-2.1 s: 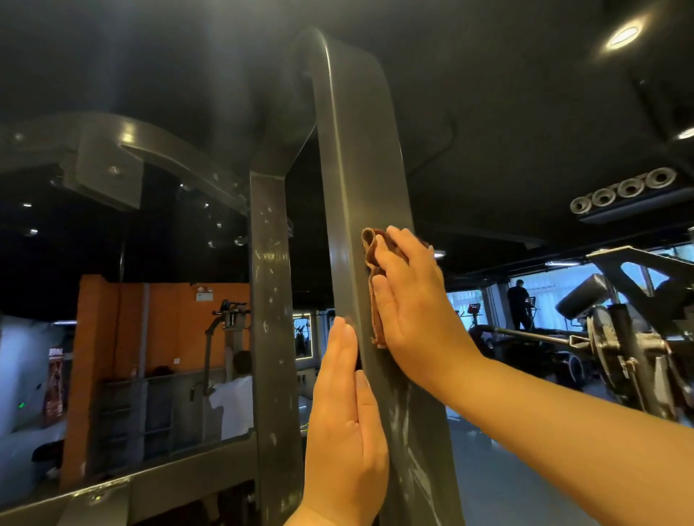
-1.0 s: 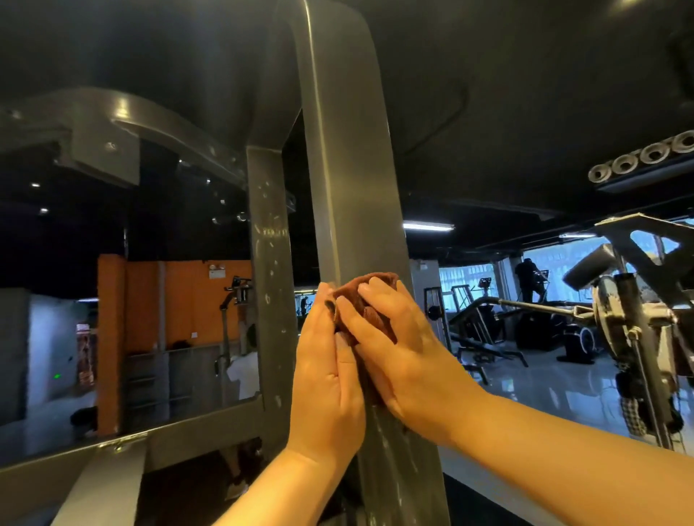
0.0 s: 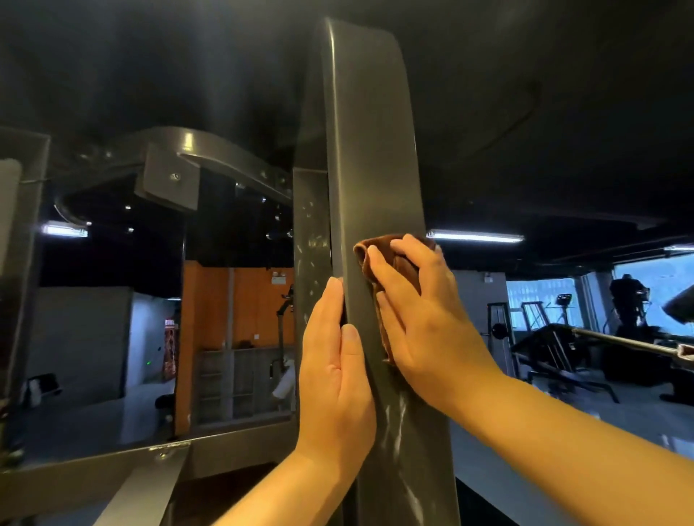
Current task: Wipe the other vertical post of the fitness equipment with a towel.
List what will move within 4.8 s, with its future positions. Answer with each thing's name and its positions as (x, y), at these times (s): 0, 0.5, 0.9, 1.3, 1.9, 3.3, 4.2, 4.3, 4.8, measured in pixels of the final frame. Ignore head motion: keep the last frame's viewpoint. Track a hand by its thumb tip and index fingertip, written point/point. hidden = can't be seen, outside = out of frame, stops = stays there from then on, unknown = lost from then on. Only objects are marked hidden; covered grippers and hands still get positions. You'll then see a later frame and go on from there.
brown towel: (393, 277) (383, 251) (397, 269) (402, 401) (421, 469) (405, 466) (422, 386) (416, 398) (415, 403)
left hand: (350, 328)/(336, 279) (348, 335)/(335, 287) (351, 362)/(338, 316) (354, 390)/(337, 337) (352, 420)/(338, 367) (369, 450)/(339, 380) (370, 467)/(340, 396) (362, 469)/(339, 398) (377, 478)/(359, 406)
right hand: (377, 300)/(377, 255) (368, 271)/(364, 227) (390, 285)/(379, 243) (391, 439)/(376, 378) (406, 492)/(402, 426) (389, 495)/(387, 435) (411, 400)/(410, 353) (401, 416)/(403, 368) (403, 425)/(405, 372)

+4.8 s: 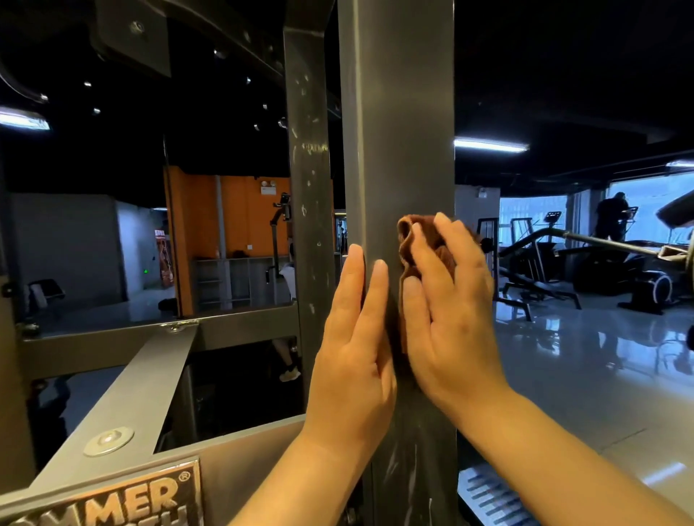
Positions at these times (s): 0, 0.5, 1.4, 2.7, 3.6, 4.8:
brown towel: (427, 260) (422, 286) (431, 337) (424, 274) (428, 343) (436, 399)
left hand: (385, 326)/(372, 261) (392, 326)/(373, 263) (388, 320)/(366, 258) (387, 326)/(367, 263) (386, 330)/(366, 267) (382, 338)/(368, 285)
right hand: (415, 280)/(418, 233) (408, 303)/(408, 259) (415, 363)/(407, 314) (422, 288)/(421, 239) (411, 367)/(412, 315) (407, 427)/(408, 381)

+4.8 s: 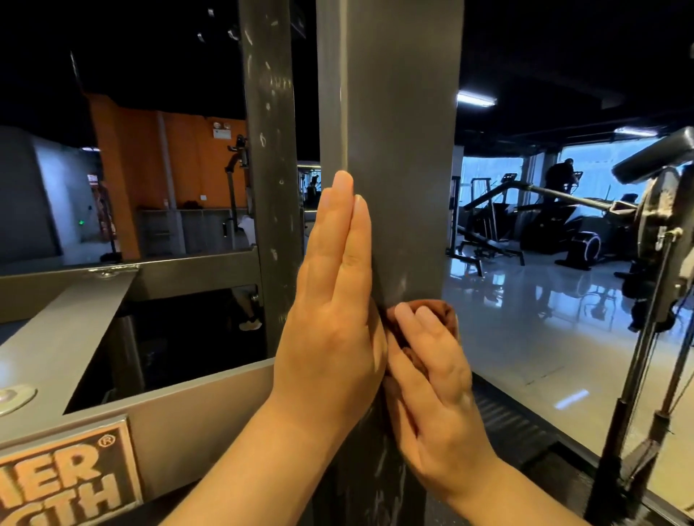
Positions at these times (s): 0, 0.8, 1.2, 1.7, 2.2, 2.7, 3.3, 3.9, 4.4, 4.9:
brown towel: (419, 338) (403, 317) (393, 312) (385, 282) (375, 326) (388, 433) (412, 454) (397, 459) (371, 435) (416, 414)
left hand: (362, 270)/(347, 205) (357, 300)/(323, 248) (342, 318)/(312, 269) (340, 331)/(310, 285) (341, 436)/(305, 387) (425, 444)/(350, 438) (412, 465)/(379, 446) (406, 447)/(370, 447) (386, 433)/(355, 415) (425, 404)/(394, 390)
right hand: (385, 370)/(389, 320) (408, 355)/(379, 331) (394, 354)/(370, 319) (385, 324)/(367, 282) (381, 367)/(353, 332) (396, 469)/(348, 441) (390, 295)/(349, 274) (389, 343)/(343, 321) (392, 358)/(344, 335) (397, 361)/(336, 333)

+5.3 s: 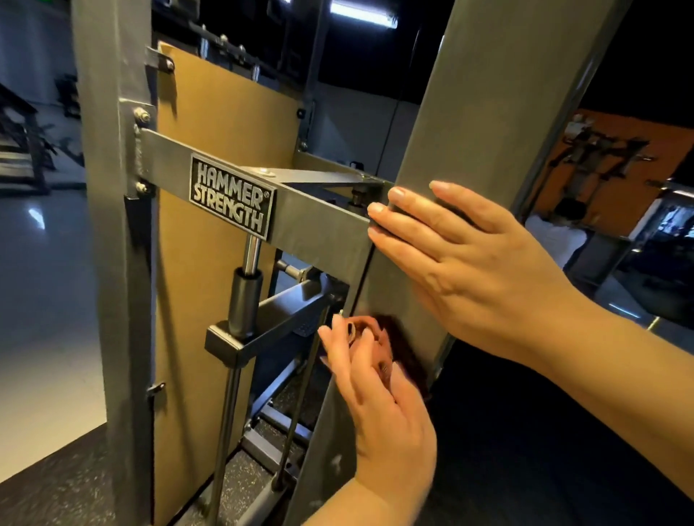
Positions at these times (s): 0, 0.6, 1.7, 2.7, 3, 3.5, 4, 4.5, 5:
brown towel: (371, 352) (378, 359) (369, 385) (359, 397) (380, 341) (357, 383) (334, 425) (352, 424) (371, 438)
left hand: (393, 366)/(372, 323) (388, 376)/(375, 335) (384, 401)/(350, 357) (361, 414)/(352, 368) (389, 369)/(375, 321) (395, 394)/(342, 353) (337, 430)/(296, 406) (368, 439)/(337, 395) (382, 471)/(369, 416)
right hand: (411, 257)/(383, 213) (398, 283)/(375, 233) (437, 238)/(408, 181) (407, 278)/(392, 216) (400, 282)/(389, 218) (398, 287)/(386, 220) (400, 332)/(365, 299) (404, 335)/(371, 305) (404, 333)/(369, 295)

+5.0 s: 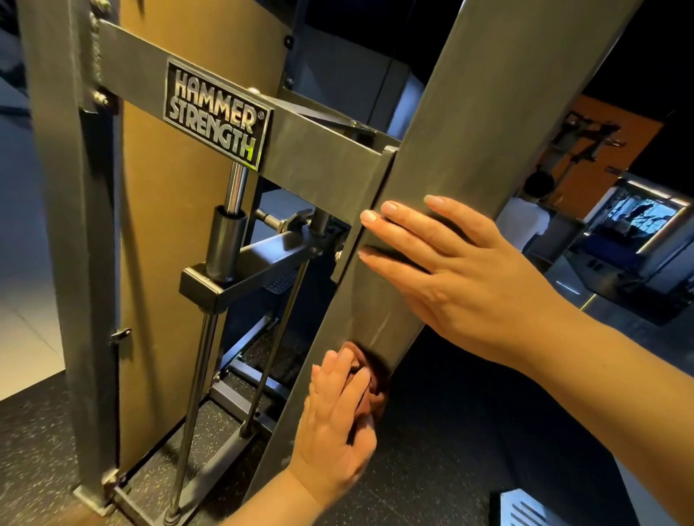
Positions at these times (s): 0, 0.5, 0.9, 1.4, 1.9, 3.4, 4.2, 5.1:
brown towel: (360, 380) (359, 381) (378, 327) (375, 334) (337, 347) (293, 426) (303, 413) (328, 390)
left hand: (367, 409)/(361, 358) (365, 405)/(355, 354) (389, 353)/(373, 308) (383, 357)/(362, 313) (369, 372)/(330, 324) (300, 432)/(269, 417) (315, 420)/(283, 400) (339, 420)/(318, 366)
right hand: (408, 274)/(374, 234) (406, 270)/(373, 235) (401, 273)/(373, 235) (394, 284)/(369, 240) (372, 327)/(345, 280) (344, 368)/(319, 316) (359, 390)/(318, 341) (362, 396)/(355, 337)

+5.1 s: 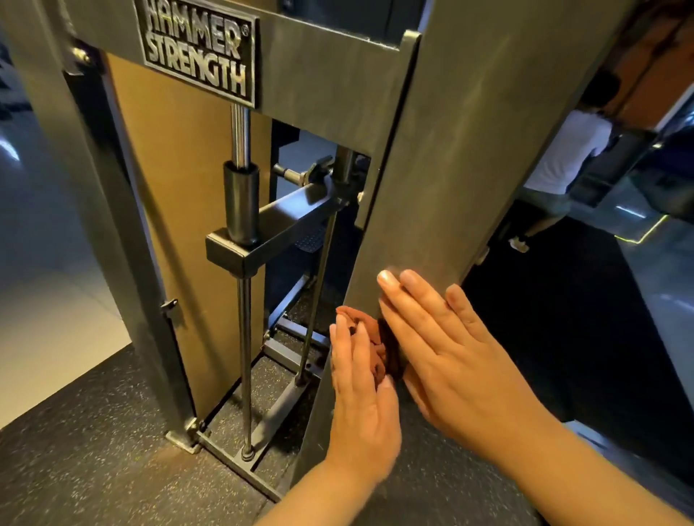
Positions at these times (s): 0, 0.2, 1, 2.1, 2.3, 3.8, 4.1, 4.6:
brown towel: (367, 345) (366, 330) (425, 263) (397, 311) (397, 303) (379, 319) (365, 378) (373, 363)
left hand: (382, 374)/(353, 322) (399, 372)/(367, 308) (395, 255)/(410, 225) (400, 185)/(419, 124) (387, 215)/(412, 159) (367, 295)/(369, 244) (355, 311)/(363, 273) (353, 329)/(355, 289)
right hand: (404, 350)/(390, 288) (396, 374)/(385, 309) (416, 295)/(463, 246) (378, 332)/(384, 293) (398, 326)/(408, 277) (384, 325)/(397, 301) (363, 399)/(363, 360) (369, 379)/(371, 350)

